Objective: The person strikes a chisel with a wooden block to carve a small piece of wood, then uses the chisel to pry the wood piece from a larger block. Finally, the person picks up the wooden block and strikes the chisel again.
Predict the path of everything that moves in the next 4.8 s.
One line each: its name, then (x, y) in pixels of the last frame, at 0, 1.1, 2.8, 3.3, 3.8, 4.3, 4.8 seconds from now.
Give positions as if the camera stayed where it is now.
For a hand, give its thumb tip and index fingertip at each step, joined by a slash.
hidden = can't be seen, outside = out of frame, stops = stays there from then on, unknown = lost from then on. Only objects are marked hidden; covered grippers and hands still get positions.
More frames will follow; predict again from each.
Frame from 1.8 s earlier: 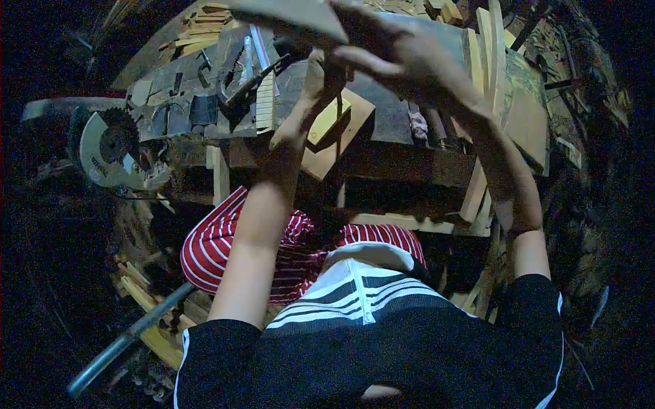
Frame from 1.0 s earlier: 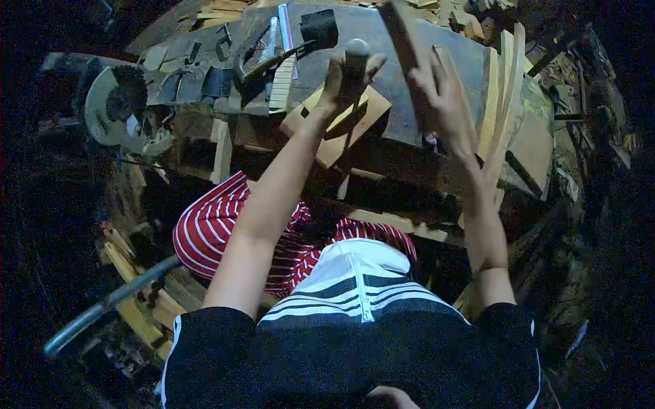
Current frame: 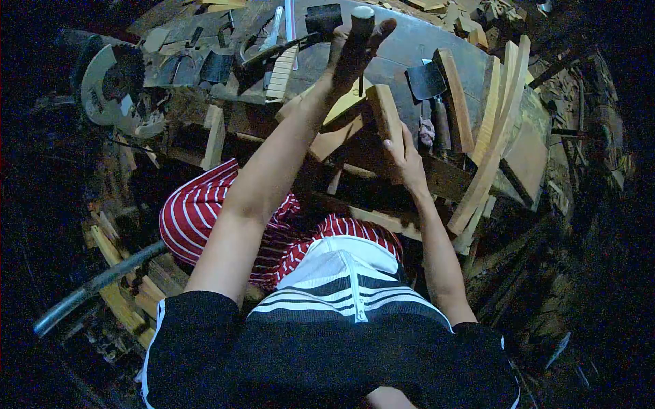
wooden-handled chisel: (357, 46) (349, 46) (391, 81) (348, 55) (324, 46) (335, 49) (386, 76)
long wooden striking block: (389, 128) (391, 129) (449, 50) (454, 83) (449, 106) (440, 114) (498, 81)
left hand: (388, 26)/(375, 43) (376, 24)/(357, 40) (424, 73)/(412, 67) (367, 38)/(362, 39) (349, 22)/(342, 38) (361, 27)/(352, 37) (415, 66)/(407, 64)
right hand: (387, 142)/(403, 121) (390, 145)/(405, 123) (428, 139)/(432, 139) (451, 113)/(470, 86) (443, 126)/(461, 101) (436, 133)/(450, 110) (460, 118)/(477, 93)

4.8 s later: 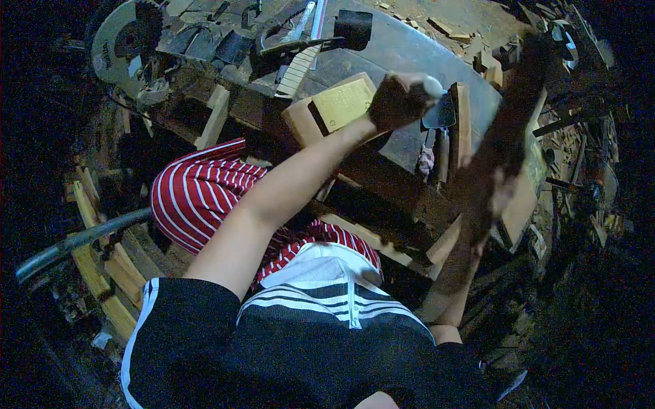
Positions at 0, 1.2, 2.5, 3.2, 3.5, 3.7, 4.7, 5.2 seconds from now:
wooden-handled chisel: (407, 97) (348, 50) (381, 69) (382, 69) (381, 68) (380, 68) (395, 99) (371, 60)
long wooden striking block: (509, 128) (463, 129) (444, 138) (444, 140) (443, 141) (443, 141) (436, 84) (465, 121)
left hand: (437, 96)/(429, 91) (365, 35)/(365, 43) (408, 60)/(397, 62) (414, 64)/(399, 63) (413, 63)/(395, 61) (412, 61)/(394, 59) (439, 104)/(425, 90) (394, 51)/(390, 58)
right hand: (467, 152)/(486, 133) (445, 165)/(475, 145) (430, 164)/(457, 140) (429, 166)/(456, 142) (429, 166)/(459, 143) (428, 166)/(457, 144) (445, 137)/(467, 101) (455, 156)/(478, 130)

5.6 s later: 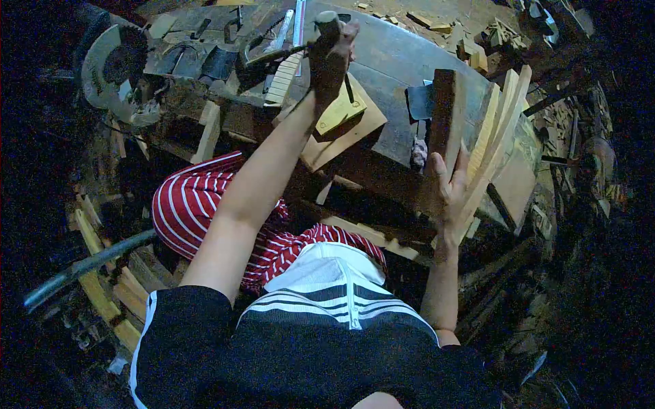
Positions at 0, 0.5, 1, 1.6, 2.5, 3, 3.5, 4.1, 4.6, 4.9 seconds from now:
wooden-handled chisel: (335, 49) (342, 48) (331, 52) (315, 63) (363, 68) (349, 75) (314, 52) (342, 53) (345, 68) (341, 64)
long wooden striking block: (443, 135) (440, 137) (438, 134) (439, 134) (434, 73) (373, 41) (426, 118) (423, 128) (439, 83) (355, 29)
left hand: (354, 27)/(348, 32) (357, 41)/(349, 36) (355, 57)/(357, 48) (330, 53)/(320, 62) (384, 75)/(365, 61) (370, 68)/(355, 54) (325, 33)/(318, 37) (369, 35)/(356, 43) (365, 61)/(360, 58) (355, 61)/(372, 55)
right hand: (437, 155)/(456, 137) (432, 158)/(454, 140) (430, 157)/(449, 139) (430, 157)/(450, 139) (412, 83)/(417, 59) (379, 87)/(394, 32) (421, 137)/(436, 119) (418, 147)/(436, 125) (413, 90)/(435, 65) (402, 110)/(426, 67)

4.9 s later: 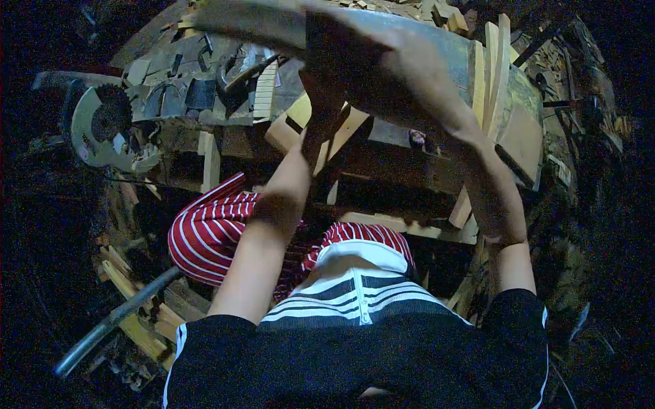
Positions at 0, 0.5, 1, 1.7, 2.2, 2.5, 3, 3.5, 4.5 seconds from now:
wooden-handled chisel: (310, 67) (301, 63) (313, 57) (327, 55) (328, 59) (332, 60) (340, 69) (313, 56) (315, 51)
long wooden striking block: (302, 36) (373, 56) (425, 99) (413, 101) (412, 106) (409, 96) (358, 26) (400, 64) (421, 110)
left hand: (326, 58)/(340, 48) (288, 52)/(300, 52) (325, 35)/(321, 41) (344, 36)/(340, 42) (323, 39)/(328, 42) (355, 45)/(344, 52) (364, 54)/(352, 53) (329, 36)/(326, 44) (315, 36)/(317, 38)
right hand: (372, 101)/(385, 50) (373, 85)/(388, 46) (423, 124)/(432, 101) (414, 126)/(424, 105) (410, 129)/(424, 108) (409, 119)/(421, 97) (364, 56)/(375, 5) (398, 93)/(417, 57) (422, 133)/(429, 112)

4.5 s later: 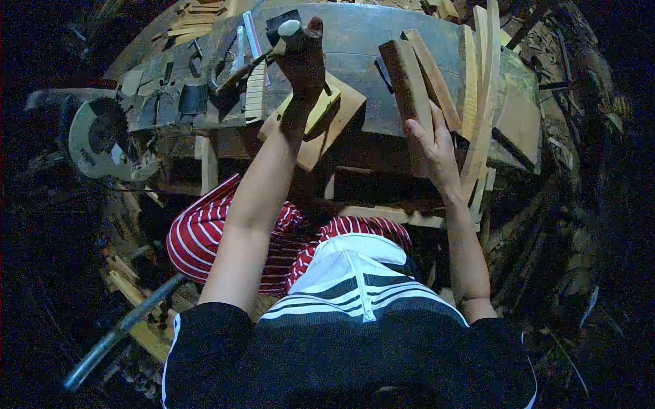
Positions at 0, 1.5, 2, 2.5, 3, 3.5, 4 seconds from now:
wooden-handled chisel: (299, 47) (343, 81) (266, 60) (279, 70) (276, 61) stops
long wooden striking block: (410, 97) (356, 51) (411, 86) (410, 88) (410, 88) (406, 90) (404, 92)
left hand: (297, 32)/(299, 33) (385, 73)/(374, 62) (275, 40)/(271, 43) (291, 68)/(288, 62) (291, 53)/(288, 59) (297, 58)/(291, 61) (294, 58)/(289, 61)
right hand: (412, 121)/(419, 99) (379, 100)/(387, 48) (410, 110)/(423, 85) (406, 112)/(421, 85) (406, 113)/(422, 86) (402, 116)/(419, 91) (401, 116)/(416, 95)

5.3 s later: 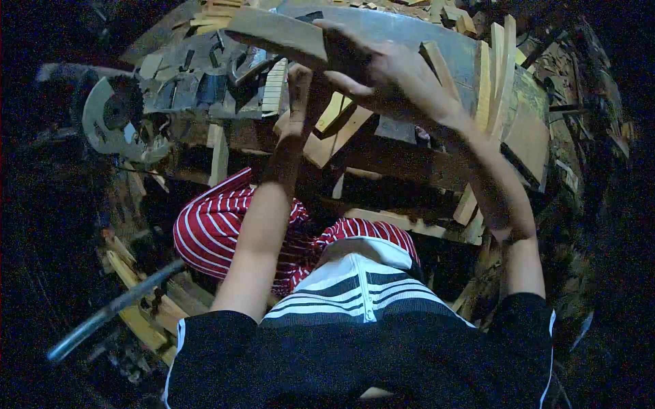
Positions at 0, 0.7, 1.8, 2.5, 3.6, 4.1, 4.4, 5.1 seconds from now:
wooden-handled chisel: (305, 74) (298, 55) (330, 52) (325, 53) (342, 63) (311, 57) (303, 56) (314, 55)
long wooden striking block: (312, 49) (420, 93) (419, 102) (415, 105) (356, 23) (420, 84) (437, 114) (425, 116)
left hand: (317, 87)/(320, 90) (305, 39)/(301, 38) (340, 38)/(343, 31) (348, 33)/(340, 39) (365, 55)/(355, 54) (322, 36)/(320, 40) (317, 30)/(311, 41) (334, 40)/(329, 49)
right hand: (336, 74)/(331, 29) (424, 116)/(432, 95) (419, 123)/(430, 105) (416, 124)/(426, 105) (347, 56)/(351, 11) (422, 108)/(431, 86) (435, 130)/(439, 116) (426, 133)/(428, 121)

